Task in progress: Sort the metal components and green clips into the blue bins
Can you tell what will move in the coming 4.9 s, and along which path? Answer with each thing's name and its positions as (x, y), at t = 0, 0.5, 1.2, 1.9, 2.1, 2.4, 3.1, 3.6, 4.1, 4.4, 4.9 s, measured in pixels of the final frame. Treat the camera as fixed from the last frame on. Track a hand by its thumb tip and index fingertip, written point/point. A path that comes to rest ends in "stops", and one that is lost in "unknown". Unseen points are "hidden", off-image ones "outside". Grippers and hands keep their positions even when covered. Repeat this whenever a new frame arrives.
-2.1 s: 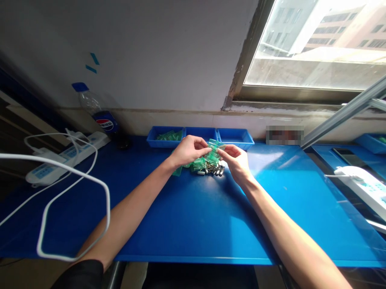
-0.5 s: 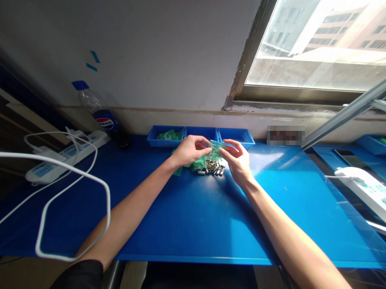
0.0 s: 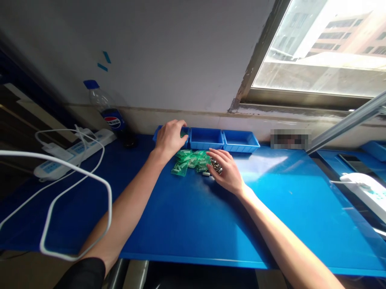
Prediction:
small green plastic bag: hidden (202, 154) (218, 149) (178, 135) hidden hidden hidden hidden hidden hidden hidden
small green plastic bag: hidden hidden hidden hidden hidden hidden (206, 150) (215, 152) (183, 131) hidden hidden
left hand: (187, 135)/(188, 129) (201, 154)/(207, 149) (219, 149)/(218, 146) (188, 140)/(187, 136) (201, 150)/(201, 143) (204, 170)/(209, 158) (204, 149)/(210, 147) (216, 149)/(217, 145) (181, 131)/(183, 128) (194, 139)/(194, 138) (205, 165)/(207, 162)
right hand: (209, 165)/(206, 154) (219, 158)/(216, 150) (221, 155)/(223, 150) (224, 152)/(223, 149) (225, 151)/(224, 149) (227, 150)/(224, 148) (225, 151)/(224, 149) (220, 155)/(218, 153) (223, 152)/(221, 149) (217, 156)/(218, 154) (220, 154)/(219, 154)

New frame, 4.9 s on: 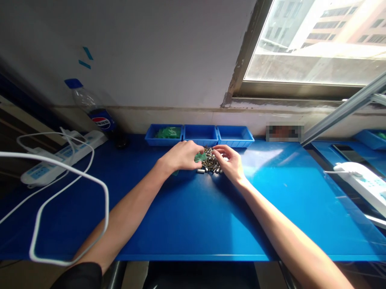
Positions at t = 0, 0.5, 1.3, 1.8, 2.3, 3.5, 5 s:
small green plastic bag: (200, 157) (206, 150) (174, 133) (161, 133) hidden hidden hidden
small green plastic bag: hidden hidden (175, 155) (175, 155) (178, 148) (170, 132) hidden
small green plastic bag: hidden hidden hidden hidden (173, 156) (173, 156) (184, 138)
left hand: (199, 163)/(201, 159) (207, 146)/(210, 141) (174, 134)/(173, 134) (160, 139)/(162, 133) (177, 134)/(178, 133) (165, 134)/(167, 130) (187, 139)/(186, 134)
right hand: (214, 151)/(213, 150) (212, 153)/(211, 148) (183, 137)/(187, 134) (179, 149)/(177, 147) (183, 150)/(179, 150) (191, 132)/(191, 131) (188, 141)/(190, 135)

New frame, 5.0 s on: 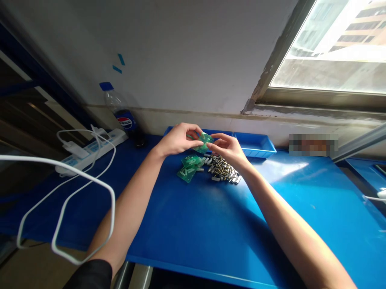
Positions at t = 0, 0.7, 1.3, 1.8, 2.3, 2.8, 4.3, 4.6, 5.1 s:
small green plastic bag: (192, 162) (192, 162) (193, 162) (205, 144) (203, 144) (189, 135) hidden hidden hidden
small green plastic bag: (186, 173) (186, 173) (186, 173) (186, 173) (186, 173) (186, 173) (206, 150) (192, 134) (186, 133)
right hand: (207, 146)/(208, 140) (211, 139)/(210, 141) (211, 140)/(210, 143) (208, 148)/(207, 145) (206, 148)/(206, 145) (211, 141)/(210, 142) (211, 150)/(210, 150) (210, 144)/(210, 145) (211, 143)/(209, 145)

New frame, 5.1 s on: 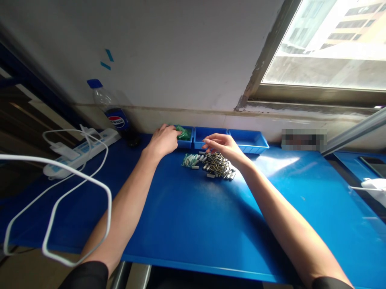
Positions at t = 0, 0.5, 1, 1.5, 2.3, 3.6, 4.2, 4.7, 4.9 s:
small green plastic bag: (191, 161) (193, 159) (192, 149) (203, 147) (180, 132) hidden hidden hidden hidden
left hand: (175, 138)/(182, 134) (189, 164)/(194, 155) (188, 152)/(194, 151) (203, 148)/(204, 143) (175, 134)/(177, 131) (205, 153)/(215, 150) (225, 157)/(230, 148) (210, 156)/(219, 157) (209, 155)/(216, 157)
right hand: (205, 141)/(204, 143) (203, 141)/(203, 143) (203, 143)/(203, 144) (200, 152)/(202, 151) (205, 141)/(205, 142) (234, 152)/(232, 156) (230, 159)/(227, 155) (242, 150)/(245, 138) (241, 150)/(241, 144)

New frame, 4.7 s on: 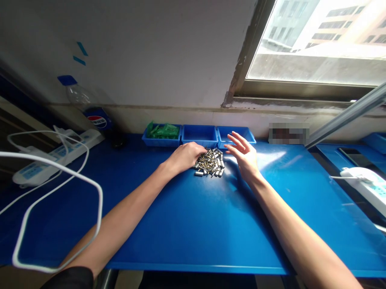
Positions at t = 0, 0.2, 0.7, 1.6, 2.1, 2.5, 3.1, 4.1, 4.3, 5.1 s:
left hand: (198, 154)/(208, 155) (197, 153)/(205, 155) (199, 153)/(200, 157) (200, 155)/(205, 157) (204, 147)/(207, 146) (211, 150)/(211, 147) (202, 154)/(211, 150) (210, 147)/(207, 142) (212, 150)/(208, 144) (198, 155)/(205, 154)
right hand: (228, 146)/(232, 134) (228, 147)/(228, 140) (227, 148)/(226, 144) (227, 149)/(225, 145) (221, 151)/(220, 147) (216, 154)/(216, 152) (228, 146)/(231, 136) (219, 152)/(219, 147) (217, 154)/(215, 149) (226, 148)/(225, 139)

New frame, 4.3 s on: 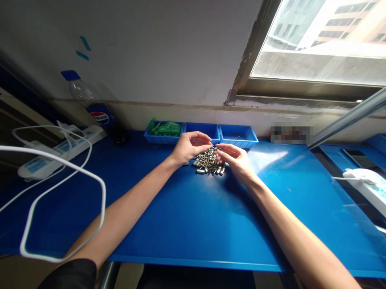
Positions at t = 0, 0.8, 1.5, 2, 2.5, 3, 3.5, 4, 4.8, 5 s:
small metal pin: hidden hidden hidden hidden hidden (205, 144) (214, 148) (227, 134) hidden hidden
left hand: (214, 148)/(210, 142) (199, 152)/(206, 152) (208, 145)/(208, 144) (215, 151)/(214, 148) (200, 152)/(207, 150) (206, 144)/(209, 133) (212, 154)/(217, 143) (201, 153)/(210, 146) (213, 146)/(211, 145) (209, 149)/(211, 147)
right hand: (218, 152)/(216, 147) (228, 147)/(227, 137) (225, 148)/(222, 142) (218, 153)/(217, 150) (224, 148)/(225, 139) (220, 150)/(219, 145) (218, 152)/(215, 151) (232, 142)/(229, 137) (220, 150)/(218, 146) (226, 145)/(224, 143)

